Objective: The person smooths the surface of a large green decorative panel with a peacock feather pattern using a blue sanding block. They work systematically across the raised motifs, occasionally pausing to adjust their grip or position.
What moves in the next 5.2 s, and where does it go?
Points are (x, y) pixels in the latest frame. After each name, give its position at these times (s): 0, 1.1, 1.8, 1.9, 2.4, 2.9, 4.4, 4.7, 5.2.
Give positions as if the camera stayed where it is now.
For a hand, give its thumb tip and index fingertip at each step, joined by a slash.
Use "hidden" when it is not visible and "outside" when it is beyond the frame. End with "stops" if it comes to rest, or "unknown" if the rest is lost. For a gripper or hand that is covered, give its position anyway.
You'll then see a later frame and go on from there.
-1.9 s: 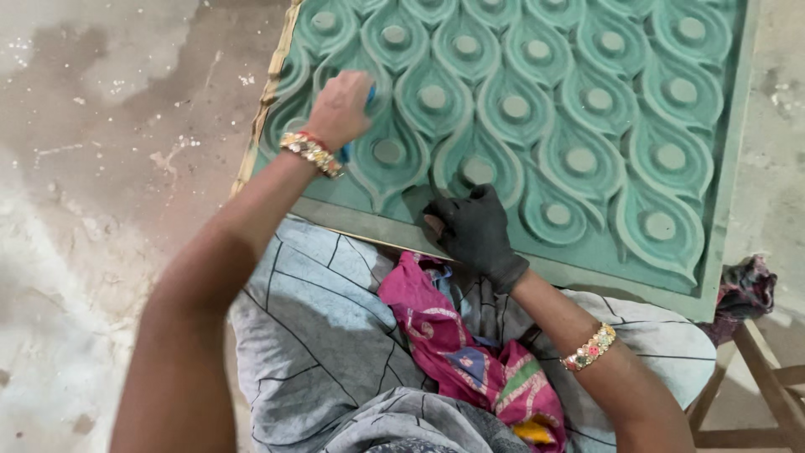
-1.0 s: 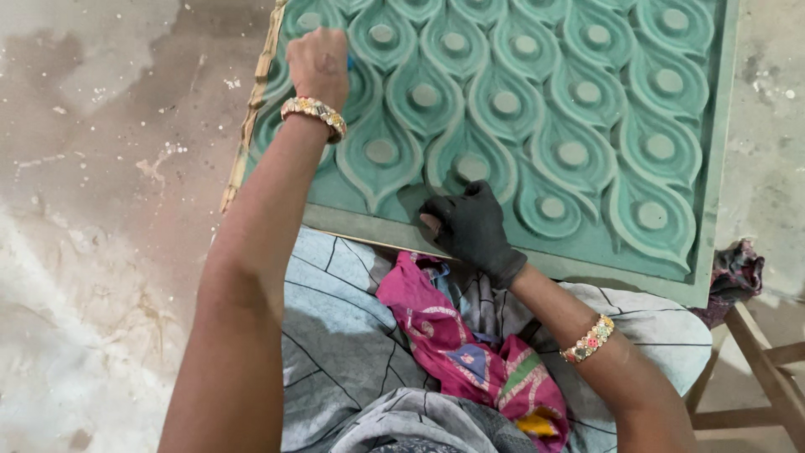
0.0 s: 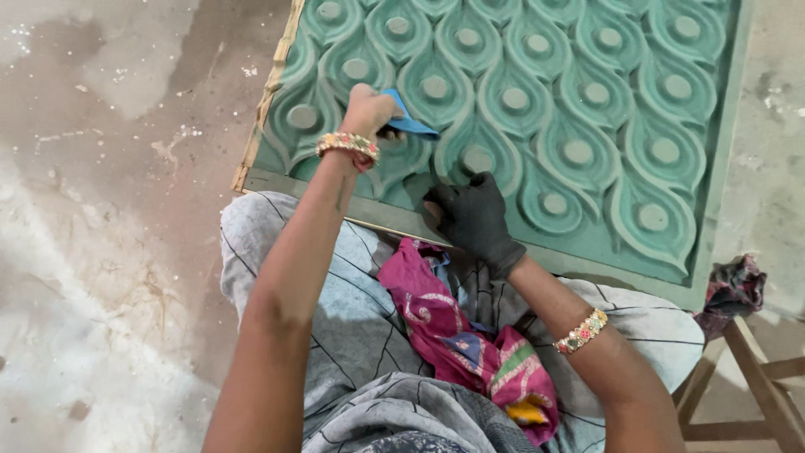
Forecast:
blue folded sanding pad: (405, 118) outside outside outside outside outside (639, 104) (622, 163) (686, 202)
left hand: (406, 100)/(394, 95) outside outside/(793, 146) outside/(773, 166) outside outside/(767, 171) (589, 123)/(597, 134) (603, 155)/(593, 134) (658, 141)/(675, 156)
right hand: (429, 207)/(434, 198) outside outside outside outside outside (646, 138)/(636, 98) (648, 213)/(618, 192) (706, 204)/(706, 168)

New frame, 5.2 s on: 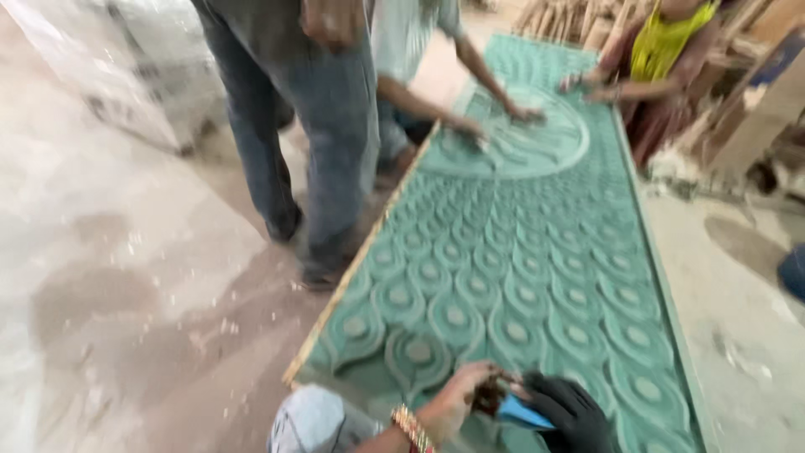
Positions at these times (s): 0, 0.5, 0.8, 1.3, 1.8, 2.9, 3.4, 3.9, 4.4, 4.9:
blue folded sanding pad: (522, 411) (623, 366) (624, 391) (632, 405) (607, 371) (582, 372) (592, 380) (590, 381) (583, 374) (579, 370)
left hand: (493, 363)/(507, 375) (477, 369)/(478, 373) (459, 387)/(464, 391) (510, 423)/(507, 412) (528, 430)/(528, 417) outside/(496, 414) outside/(496, 408) outside/(487, 403) outside/(483, 396) (480, 452)/(485, 391)
right hand: (541, 416)/(522, 385) (622, 367)/(644, 338) (622, 385)/(634, 361) (630, 408)/(634, 385) (601, 378)/(607, 363) (582, 377)/(588, 363) (589, 381)/(593, 367) (586, 383)/(585, 368) (582, 380)/(581, 361) (580, 374)/(575, 357)

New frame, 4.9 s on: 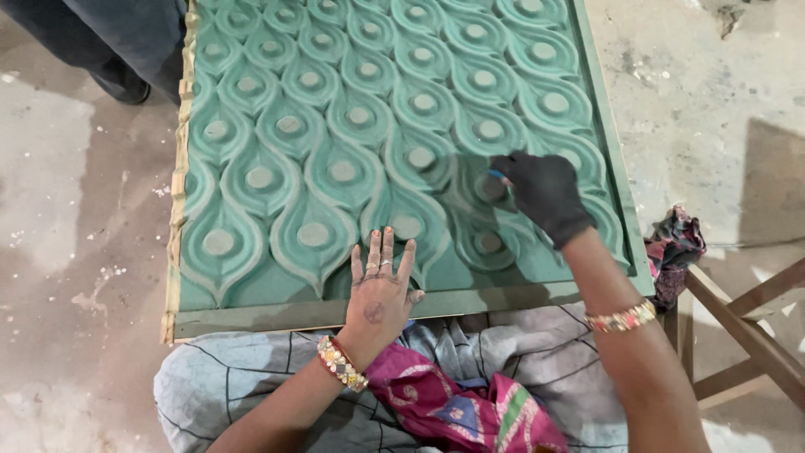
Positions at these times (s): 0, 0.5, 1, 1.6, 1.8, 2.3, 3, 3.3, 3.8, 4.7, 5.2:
blue folded sanding pad: (498, 175) (484, 163) (469, 156) (467, 150) (466, 148) (476, 152) (449, 131) (485, 155) (482, 148) (459, 144) (446, 141)
left hand: (420, 294)/(409, 239) (420, 284)/(408, 233) (414, 285)/(402, 234) (405, 278)/(394, 225) (405, 279)/(394, 226) (403, 279)/(392, 227) (407, 281)/(395, 228) (400, 278)/(389, 225) (398, 269)/(386, 216) (391, 253)/(379, 201) (392, 242)/(379, 193)
right hand: (500, 180)/(492, 163) (489, 170)/(480, 150) (477, 164)/(470, 144) (477, 155)/(469, 142) (473, 154)/(464, 135) (479, 160)/(465, 137) (465, 144)/(449, 120) (495, 160)/(472, 141) (492, 152)/(474, 134) (486, 160)/(472, 157) (452, 146)/(441, 129)

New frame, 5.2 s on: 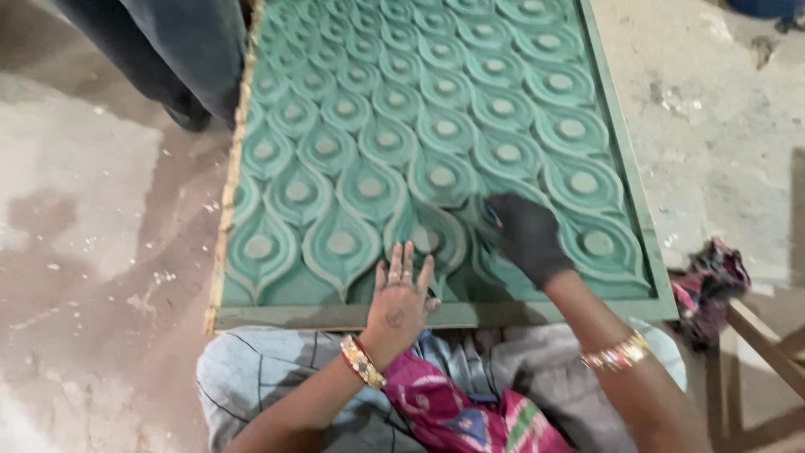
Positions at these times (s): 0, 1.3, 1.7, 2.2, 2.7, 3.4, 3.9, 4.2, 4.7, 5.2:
blue folded sanding pad: (492, 214) hidden hidden hidden hidden (506, 219) (484, 199) (534, 225) (524, 239) (528, 228)
left hand: (438, 302)/(428, 256) (429, 289)/(419, 245) (425, 290)/(416, 246) (423, 292)/(415, 248) (423, 293)/(414, 248) (427, 304)/(422, 257) (430, 307)/(423, 262) (429, 306)/(423, 260) (431, 314)/(427, 266) (434, 318)/(430, 269)
right hand: (498, 219)/(488, 203) (492, 215)/(480, 200) (490, 218)/(482, 206) (488, 216)/(480, 204) (485, 216)/(480, 200) (512, 221)/(503, 211) (484, 208)/(484, 193) (529, 228)/(525, 211) (526, 239)/(515, 230) (532, 227)/(523, 219)

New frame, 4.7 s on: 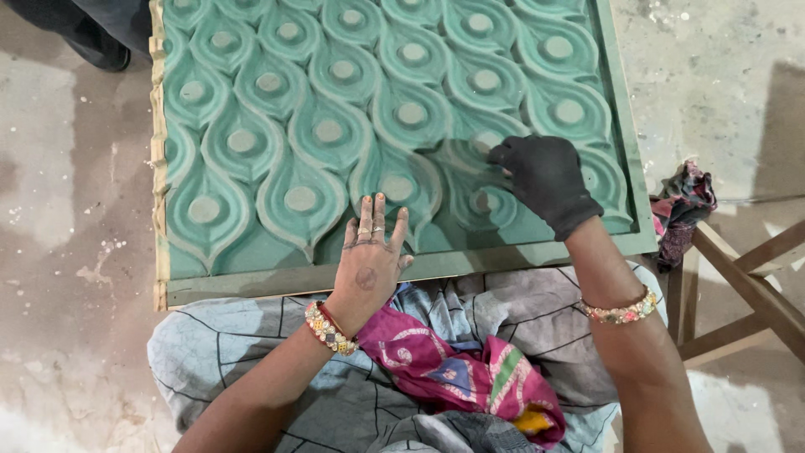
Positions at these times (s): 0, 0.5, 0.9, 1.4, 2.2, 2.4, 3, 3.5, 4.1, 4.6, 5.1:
blue folded sanding pad: (506, 172) (510, 161) (509, 167) (469, 129) hidden hidden (459, 135) hidden hidden hidden hidden
left hand: (409, 260)/(402, 209) (413, 263)/(406, 213) (417, 264)/(409, 214) (420, 254)/(409, 205) (412, 247)/(401, 199) (414, 248)/(402, 200) (414, 245)/(402, 196) (411, 240)/(399, 192) stops
right hand: (507, 172)/(496, 164) (514, 159)/(505, 151) (512, 165)/(505, 156) (480, 142)/(477, 135) (467, 134)/(467, 135) (468, 127)/(467, 125) (458, 142)/(457, 117) (438, 141)/(434, 137) (442, 142)/(441, 135) (437, 146)/(433, 139) (440, 142)/(434, 134)

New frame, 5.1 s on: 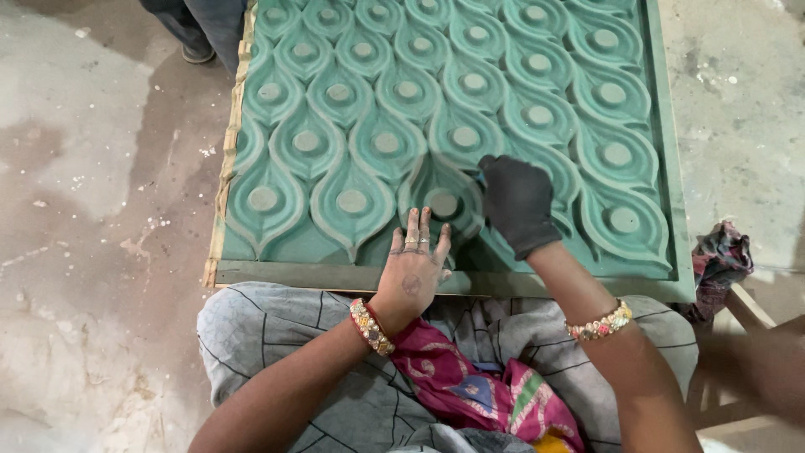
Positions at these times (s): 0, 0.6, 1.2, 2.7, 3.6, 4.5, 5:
blue folded sanding pad: hidden hidden (492, 181) (494, 119) (503, 126) (506, 127) (496, 107)
left hand: (447, 270)/(443, 224) (449, 273)/(444, 225) (448, 278)/(443, 229) (452, 281)/(446, 233) (454, 285)/(451, 239) (459, 281)/(452, 234) (458, 280)/(450, 232)
right hand: (492, 181)/(488, 173) (487, 183)/(485, 177) (491, 186)/(490, 174) (498, 120)/(496, 111) (501, 130)/(500, 122) (507, 129)/(502, 117) (496, 111)/(495, 97)

